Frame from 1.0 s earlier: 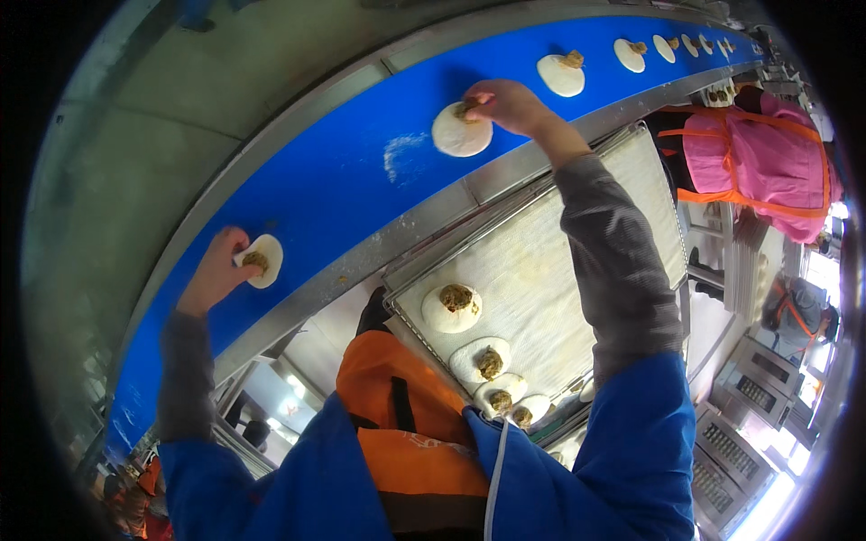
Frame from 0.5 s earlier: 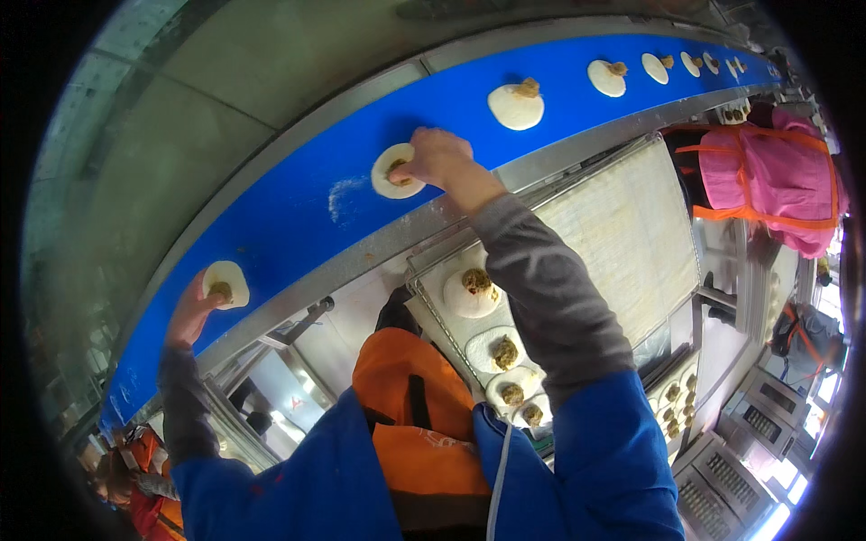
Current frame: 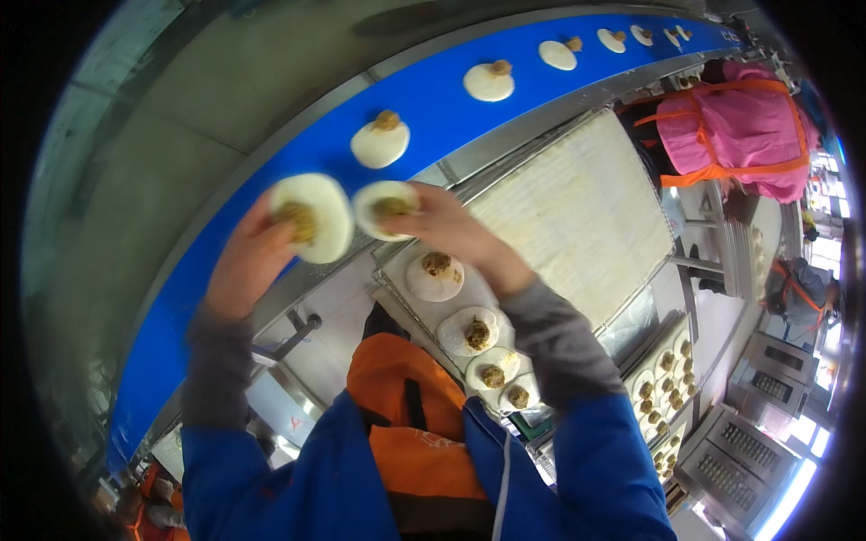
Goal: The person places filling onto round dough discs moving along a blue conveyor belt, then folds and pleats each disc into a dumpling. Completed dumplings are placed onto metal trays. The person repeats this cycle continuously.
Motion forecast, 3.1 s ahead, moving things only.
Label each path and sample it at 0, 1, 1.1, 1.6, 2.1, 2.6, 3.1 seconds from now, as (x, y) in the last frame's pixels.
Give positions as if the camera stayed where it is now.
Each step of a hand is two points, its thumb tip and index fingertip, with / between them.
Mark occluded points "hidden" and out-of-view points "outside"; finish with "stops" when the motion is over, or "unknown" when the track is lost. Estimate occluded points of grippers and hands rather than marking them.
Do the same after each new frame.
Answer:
dough disc with filling: (310, 218) (475, 240) stops
dough disc with filling: (386, 210) (492, 293) stops
dough disc with filling: (489, 81) (489, 81) (298, 149) (248, 234) (239, 257) (521, 208) (514, 205)
dough disc with filling: (558, 54) (558, 54) (558, 54) (330, 162) (444, 210) (538, 258) (540, 259)
left hand: (297, 227)/(306, 189) (358, 165)/(356, 139) (338, 181)/(338, 159) (250, 258)/(244, 240) (226, 271)/(231, 243) (522, 216)/(530, 195) (355, 175)/(351, 145)
right hand: (384, 232)/(382, 202) (478, 144)/(467, 116) (450, 110)/(438, 88) (339, 173)/(347, 144) (439, 240)/(438, 202) (533, 265)/(544, 255) (513, 144)/(511, 114)

